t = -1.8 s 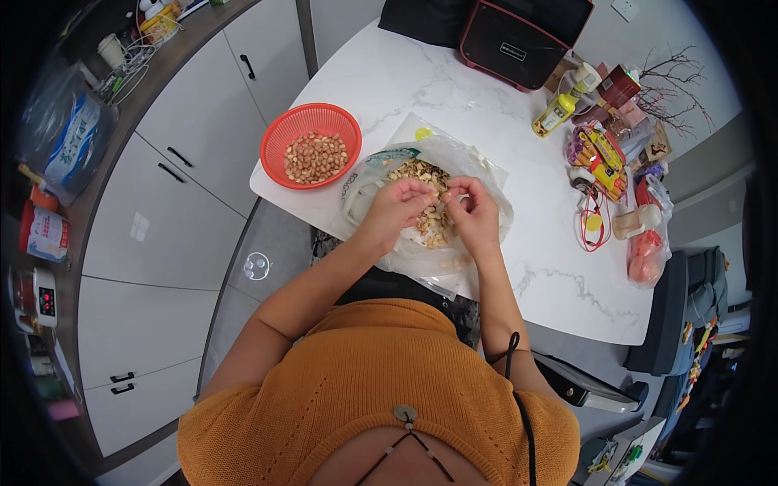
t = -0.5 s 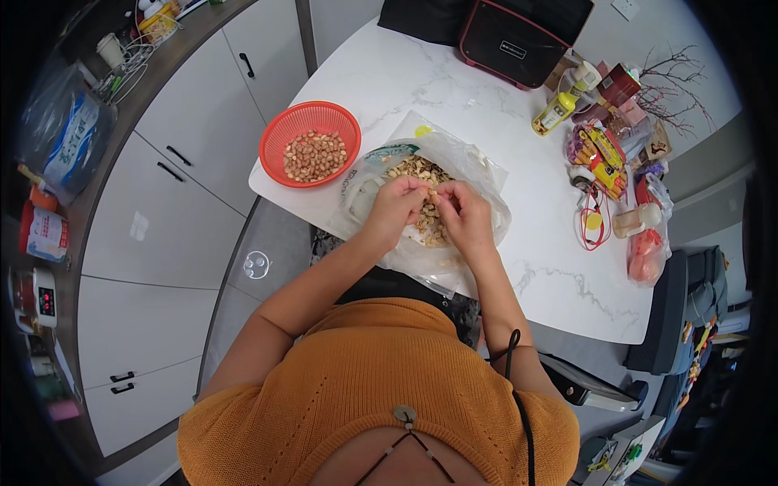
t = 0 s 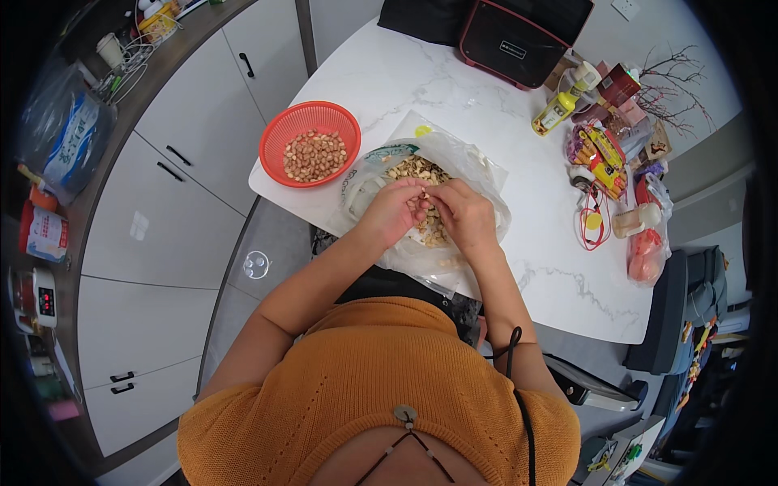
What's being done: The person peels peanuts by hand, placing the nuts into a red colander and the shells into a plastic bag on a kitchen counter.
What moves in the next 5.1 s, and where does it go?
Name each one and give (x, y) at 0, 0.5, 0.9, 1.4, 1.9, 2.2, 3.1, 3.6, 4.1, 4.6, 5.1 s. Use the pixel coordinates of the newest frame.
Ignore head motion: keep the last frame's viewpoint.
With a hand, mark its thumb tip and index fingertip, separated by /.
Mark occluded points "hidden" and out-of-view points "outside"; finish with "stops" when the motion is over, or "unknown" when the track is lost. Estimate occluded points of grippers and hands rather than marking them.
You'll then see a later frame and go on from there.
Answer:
left hand: (421, 190)/(426, 183) (392, 156)/(398, 149) (336, 123)/(336, 123) (345, 135)/(343, 134) (397, 174)/(397, 170) (416, 194)/(417, 189) (425, 199)/(427, 197) (423, 195)/(427, 194) unknown
right hand: (436, 197)/(434, 191) (458, 211)/(455, 203) (456, 241)/(461, 229) (426, 227)/(432, 207) (437, 219)/(438, 210) (440, 209)/(439, 196) (436, 206)/(441, 199) (441, 196)/(444, 194) (435, 200)/(434, 191) stops

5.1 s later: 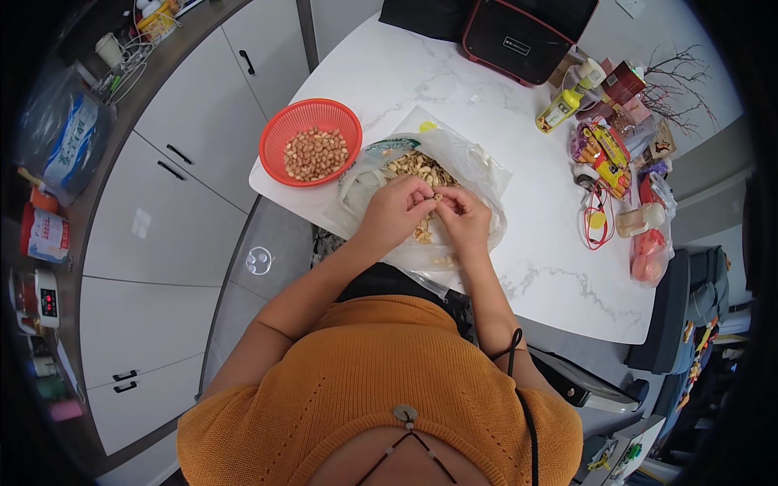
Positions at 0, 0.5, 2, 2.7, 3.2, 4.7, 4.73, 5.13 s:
left hand: (431, 203)/(428, 195) (431, 203)/(426, 196) (428, 195)/(430, 196) (432, 196)/(433, 204) (433, 194)/(435, 204) (418, 184)/(427, 174) stops
right hand: (436, 203)/(438, 188) (437, 204)/(437, 190) (442, 201)/(443, 188) (440, 202)/(438, 188) (440, 201)/(436, 187) (447, 201)/(445, 185) (447, 202)/(444, 187) (456, 236)/(463, 233)

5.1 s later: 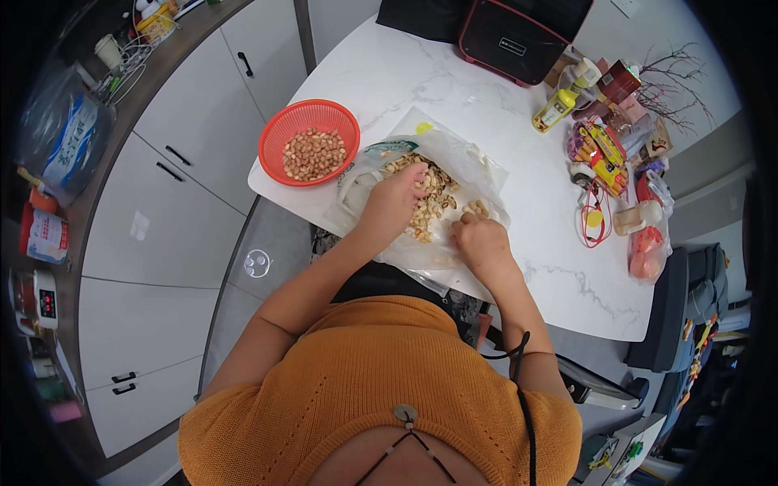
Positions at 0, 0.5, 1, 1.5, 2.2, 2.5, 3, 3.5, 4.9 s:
left hand: (412, 186)/(423, 170) (352, 143)/(362, 125) (328, 144)/(333, 135) (368, 147)/(369, 139) (439, 255)/(432, 249) (418, 229)/(418, 227) (412, 224)/(420, 222) (411, 221)/(417, 218) (418, 258)/(421, 256)
right hand: (454, 235)/(460, 232) (443, 249)/(448, 241) (459, 224)/(470, 206) (471, 211)/(472, 204) (454, 246)/(453, 241) (445, 219)/(441, 218) (452, 228)/(443, 229) (450, 224)/(447, 217) (471, 217)/(475, 206)

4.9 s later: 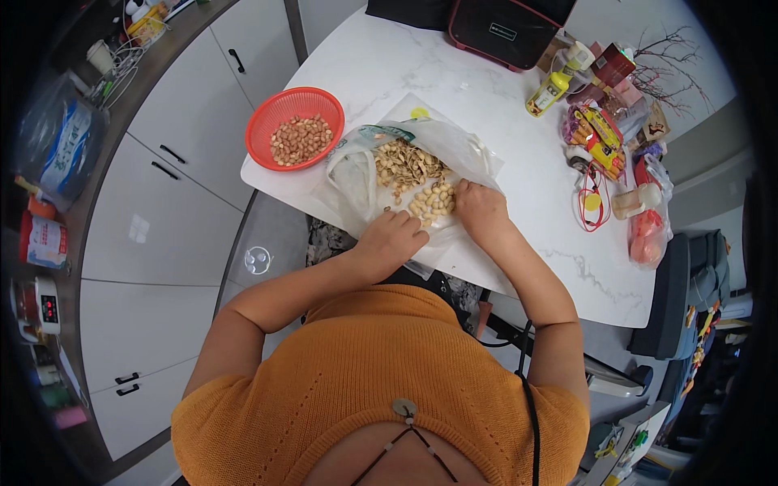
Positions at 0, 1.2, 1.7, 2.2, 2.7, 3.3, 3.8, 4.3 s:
left hand: (412, 245)/(415, 243) (406, 236)/(411, 232) (393, 232)/(400, 227) (390, 233)/(390, 230) (382, 237)/(388, 232) (382, 230)/(394, 226) (410, 170)/(414, 155) (409, 166)/(410, 164)
right hand: (465, 202)/(469, 190) (453, 215)/(448, 204) (434, 207)/(430, 193) (434, 229)/(431, 215) (418, 187)/(411, 179) (426, 180)/(426, 181) (422, 165)/(418, 166) (417, 168)/(416, 175)

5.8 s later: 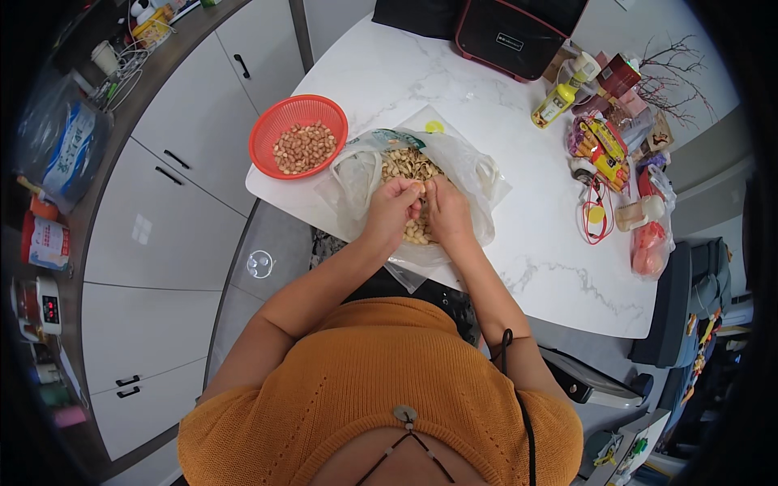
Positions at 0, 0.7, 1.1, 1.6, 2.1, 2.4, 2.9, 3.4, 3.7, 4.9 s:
left hand: (416, 183)/(420, 187) (420, 184)/(425, 183) (413, 176)/(418, 173) (403, 165)/(417, 163) (371, 141)/(379, 132) (300, 113)/(311, 110) (332, 128)/(330, 116) (406, 190)/(413, 172) (416, 194)/(418, 182) (418, 194)/(416, 189)
right hand: (428, 182)/(432, 190) (428, 182)/(428, 192) (428, 183)/(425, 193) (419, 180)/(428, 182) (430, 178)/(432, 162) (436, 188)/(433, 174) (418, 209)/(420, 208) (423, 191)/(422, 191) (432, 183)/(428, 181) (429, 186)/(423, 198)

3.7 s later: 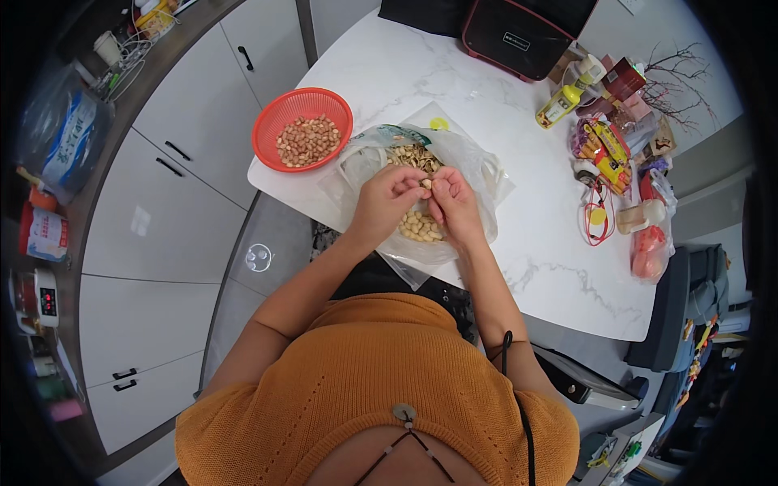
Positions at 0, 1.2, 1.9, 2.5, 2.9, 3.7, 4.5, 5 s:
peanut: (427, 183) (426, 184) (427, 184) (426, 183) (426, 175) (406, 165) hidden hidden
left hand: (420, 190)/(422, 178) (422, 190)/(420, 185) (424, 191)/(424, 182) (419, 188)/(419, 185) (399, 167)/(410, 158) (404, 163)/(410, 148) (303, 122)/(307, 101) (375, 143)/(383, 129)
right hand: (436, 180)/(432, 178) (433, 182)/(427, 194) (435, 180)/(428, 189) (432, 180)/(426, 195) (432, 180)/(429, 170) (432, 184)/(434, 168) (409, 207)/(410, 198) (410, 207)/(409, 195)

